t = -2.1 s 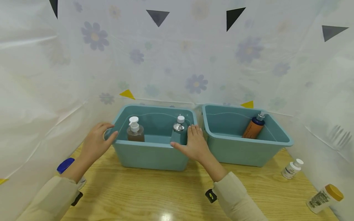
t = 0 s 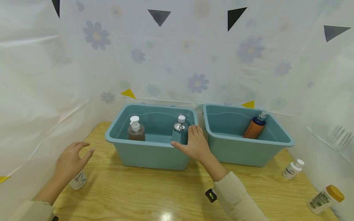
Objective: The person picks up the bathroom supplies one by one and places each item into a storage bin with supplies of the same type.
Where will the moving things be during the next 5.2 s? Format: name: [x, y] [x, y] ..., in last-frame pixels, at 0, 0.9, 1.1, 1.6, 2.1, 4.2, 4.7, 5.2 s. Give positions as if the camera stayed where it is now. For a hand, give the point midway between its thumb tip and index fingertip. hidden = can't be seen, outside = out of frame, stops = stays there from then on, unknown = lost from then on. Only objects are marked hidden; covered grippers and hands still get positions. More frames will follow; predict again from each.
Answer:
white bottle with blue cap: [77, 177] [77, 177] [77, 177] [76, 177] [73, 178] [74, 166] [75, 162] [79, 160]
left hand: [93, 147] [87, 155] [86, 156] [83, 161] [81, 162] [75, 155] [81, 151] [85, 145]

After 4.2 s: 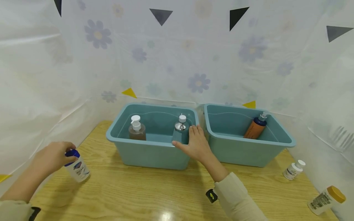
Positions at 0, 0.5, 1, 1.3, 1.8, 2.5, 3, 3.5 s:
white bottle with blue cap: [77, 166] [82, 161] [86, 156] [88, 153] [89, 147] [86, 132] [86, 124] hidden
left hand: [76, 154] [82, 150] [86, 144] [88, 142] [90, 135] [87, 119] [86, 110] unknown

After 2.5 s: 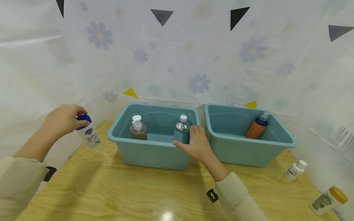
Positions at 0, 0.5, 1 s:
white bottle with blue cap: [88, 131] [87, 124] hidden
left hand: [89, 119] [88, 110] unknown

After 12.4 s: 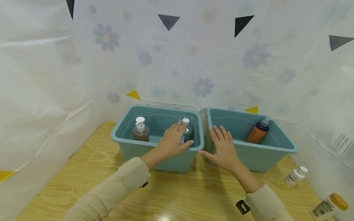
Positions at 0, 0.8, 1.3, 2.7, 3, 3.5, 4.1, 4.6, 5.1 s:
left hand: [191, 132] [205, 136] [210, 137] [226, 137] unknown
right hand: [205, 139] [221, 142] [236, 143] [270, 143] [274, 141] stops

